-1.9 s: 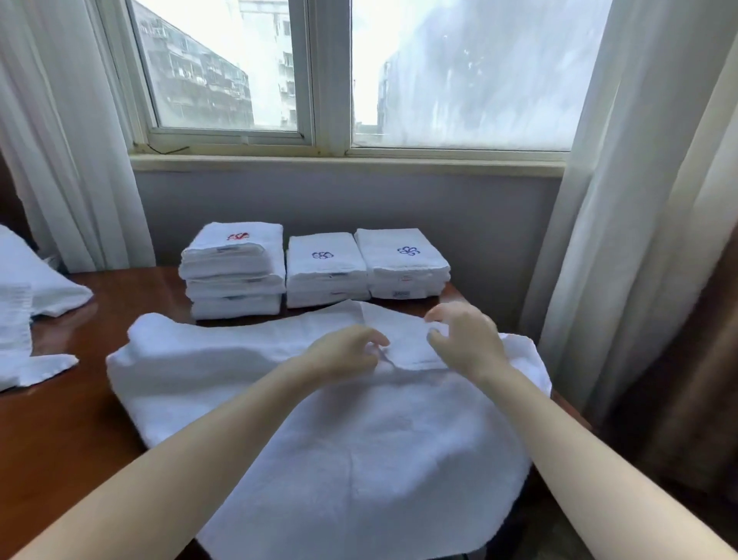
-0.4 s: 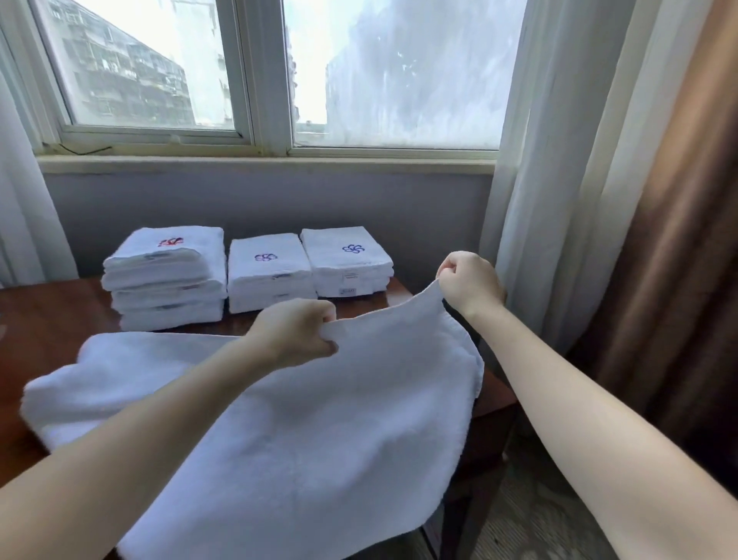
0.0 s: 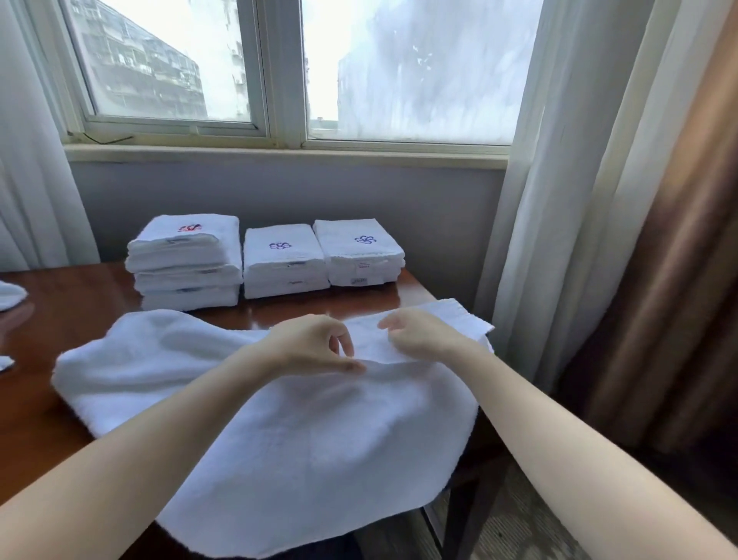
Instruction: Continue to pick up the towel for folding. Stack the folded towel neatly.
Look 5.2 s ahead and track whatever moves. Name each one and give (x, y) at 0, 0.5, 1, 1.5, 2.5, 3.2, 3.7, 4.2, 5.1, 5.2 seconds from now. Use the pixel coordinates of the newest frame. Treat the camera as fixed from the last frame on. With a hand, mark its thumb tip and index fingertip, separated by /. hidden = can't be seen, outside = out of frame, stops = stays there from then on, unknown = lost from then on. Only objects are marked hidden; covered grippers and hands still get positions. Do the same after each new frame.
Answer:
white towel with blue flower logo: (300, 421) (313, 414) (294, 393) (287, 394) (317, 376) (218, 413) (185, 421) (184, 433) (232, 440) (237, 439)
left hand: (366, 367)/(348, 355) (184, 313)/(194, 308) (122, 349)/(112, 347) (141, 295)/(144, 272) (268, 214)/(263, 231) outside outside outside (154, 348)/(169, 344) (184, 352)/(198, 346)
right hand: (400, 332)/(379, 325) (257, 327)/(244, 320) (140, 315)/(165, 325) (180, 282)/(174, 288) (294, 164)/(288, 170) (161, 185)/(149, 179) (44, 223)/(29, 221) (18, 239)/(18, 235) (216, 329)/(201, 337) (250, 330)/(235, 337)

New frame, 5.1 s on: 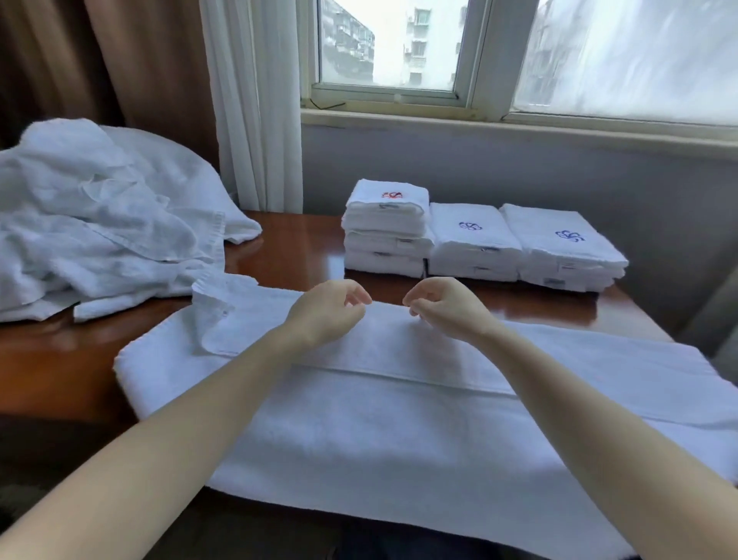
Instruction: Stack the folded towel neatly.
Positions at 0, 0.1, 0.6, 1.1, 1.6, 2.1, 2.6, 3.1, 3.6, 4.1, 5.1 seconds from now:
white towel with blue flower logo: (409, 410) (414, 411) (399, 407) (420, 371) (427, 374) (435, 353) (399, 349) (411, 368) (471, 454) (471, 454) (530, 434)
left hand: (361, 304)/(370, 303) (384, 315)/(393, 312) (480, 352)/(476, 324) (488, 319)/(484, 296) (474, 313)/(480, 309) (240, 285)/(251, 275) (200, 306)/(205, 292) (204, 313)/(208, 296) (279, 352)/(288, 348) (568, 400)/(577, 399) (588, 376)/(628, 393)
right hand: (416, 302)/(402, 306) (447, 311)/(431, 314) (561, 366)/(564, 348) (558, 326)/(559, 307) (546, 317)/(545, 299) (308, 293)/(304, 281) (247, 312)/(226, 319) (257, 352)/(252, 327) (326, 376)/(317, 353) (601, 381)/(579, 366) (687, 422)/(673, 418)

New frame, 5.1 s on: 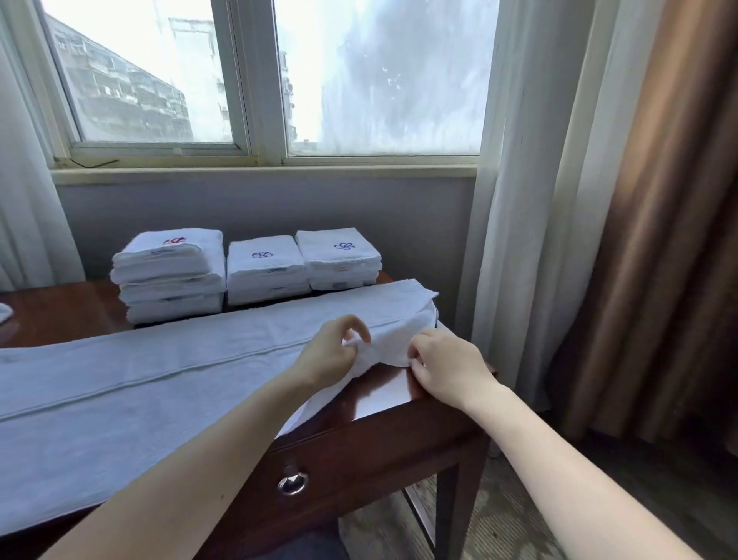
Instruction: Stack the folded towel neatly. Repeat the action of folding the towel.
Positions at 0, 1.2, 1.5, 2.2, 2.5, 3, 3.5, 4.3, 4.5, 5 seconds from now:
white towel with blue flower logo: (208, 387) (274, 304) (258, 305) (220, 328) (204, 323) (197, 311) (170, 306) (214, 345) stops
left hand: (349, 344)/(369, 344) (353, 267)/(350, 272) (346, 282)/(348, 287) (330, 294)/(323, 288) (255, 308)/(243, 300) (106, 339)/(89, 333) (34, 306)/(21, 314) (124, 348)/(123, 331) (112, 360)/(113, 339) (188, 349)/(186, 332)
right hand: (414, 351)/(411, 352) (424, 269)/(421, 262) (413, 281)/(406, 270) (387, 293)/(377, 289) (303, 295)/(288, 276) (151, 316)/(142, 315) (156, 286)/(160, 296) (183, 340)/(175, 325) (174, 350)/(168, 333) (247, 326)/(232, 314)

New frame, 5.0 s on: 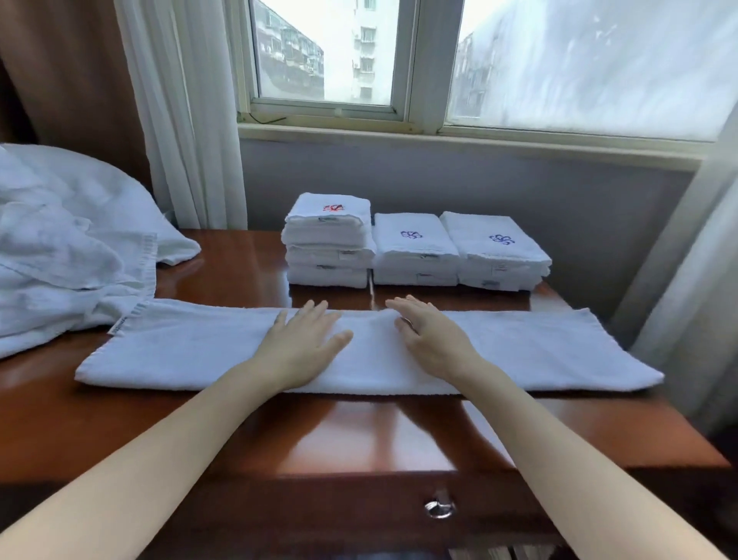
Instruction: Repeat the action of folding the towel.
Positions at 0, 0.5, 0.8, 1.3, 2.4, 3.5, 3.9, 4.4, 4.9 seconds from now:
white towel with blue flower logo: (369, 352) (369, 352) (369, 352) (407, 351) (323, 355) (358, 349) (337, 348) (341, 342) (362, 343)
left hand: (345, 329)/(340, 307) (505, 361)/(493, 330) (550, 361)/(538, 330) (570, 349)/(564, 346) (359, 320)/(356, 296) (204, 321)/(200, 300) (146, 356)/(128, 351) (147, 318)/(146, 323) (361, 275)/(382, 274)
right hand: (401, 318)/(384, 299) (568, 353)/(559, 353) (591, 353)/(593, 353) (618, 347)/(636, 315) (420, 335)/(431, 308) (272, 325)/(272, 294) (214, 342)/(215, 319) (223, 335)/(214, 315) (366, 244)/(341, 256)

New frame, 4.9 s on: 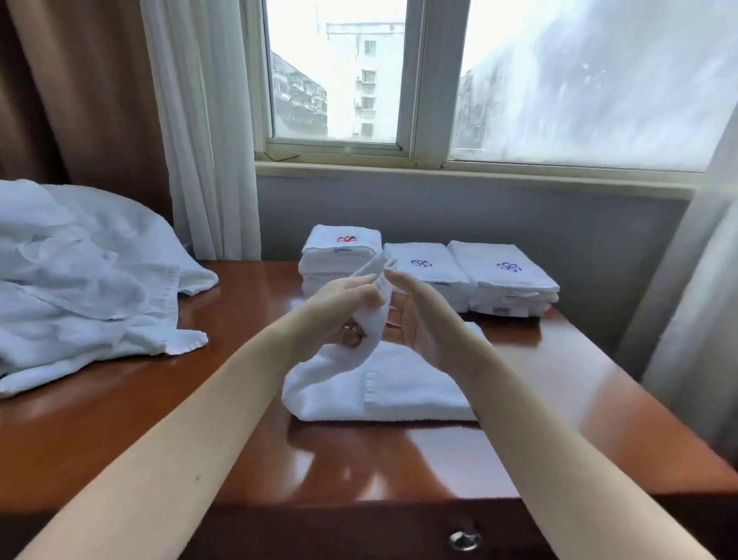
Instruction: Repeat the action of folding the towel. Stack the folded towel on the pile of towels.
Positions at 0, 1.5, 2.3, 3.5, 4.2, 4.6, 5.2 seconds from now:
white towel with blue flower logo: (381, 369) (427, 373) (413, 398) (384, 399) (389, 394) (414, 304) (441, 231)
left hand: (382, 303)/(402, 302) (455, 367)/(423, 326) (391, 339)/(394, 334) (324, 410)/(348, 381) (342, 429)/(351, 342) (366, 335)/(376, 248) (402, 236)/(410, 187)
right hand: (385, 274)/(360, 285) (498, 333)/(473, 291) (437, 377)/(459, 378) (441, 416)/(424, 347) (451, 443)/(424, 350) (480, 361)/(469, 262) (483, 245)/(475, 194)

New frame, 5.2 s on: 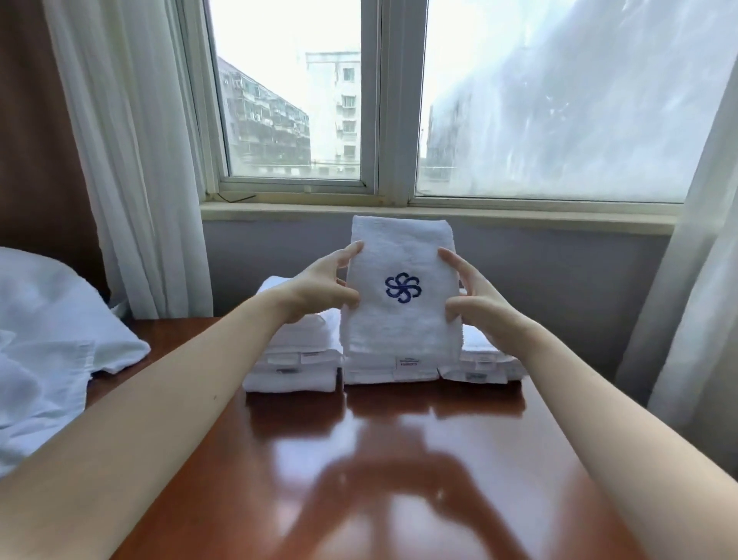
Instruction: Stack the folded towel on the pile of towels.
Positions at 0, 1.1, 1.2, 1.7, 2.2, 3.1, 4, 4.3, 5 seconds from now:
white towel with blue flower logo: (402, 289) (386, 302) (386, 302) (386, 302) (386, 302) (386, 302) (386, 302) (386, 302) hidden
white towel with red logo: outside outside outside outside outside outside outside (98, 523) (339, 450)
left hand: (351, 306)/(361, 244) (363, 323)/(363, 306) (342, 334)/(342, 311) (35, 456)/(59, 424) outside outside (78, 380)/(122, 337) (229, 416)/(220, 413) (324, 293)/(328, 298)
right hand: (446, 314)/(435, 252) (403, 307)/(395, 293) (378, 315)/(367, 296) (147, 409)/(122, 391) (25, 441)/(4, 422) (34, 426)/(24, 400) (172, 374)/(131, 364) (283, 375)/(249, 371) (527, 276)/(494, 259)

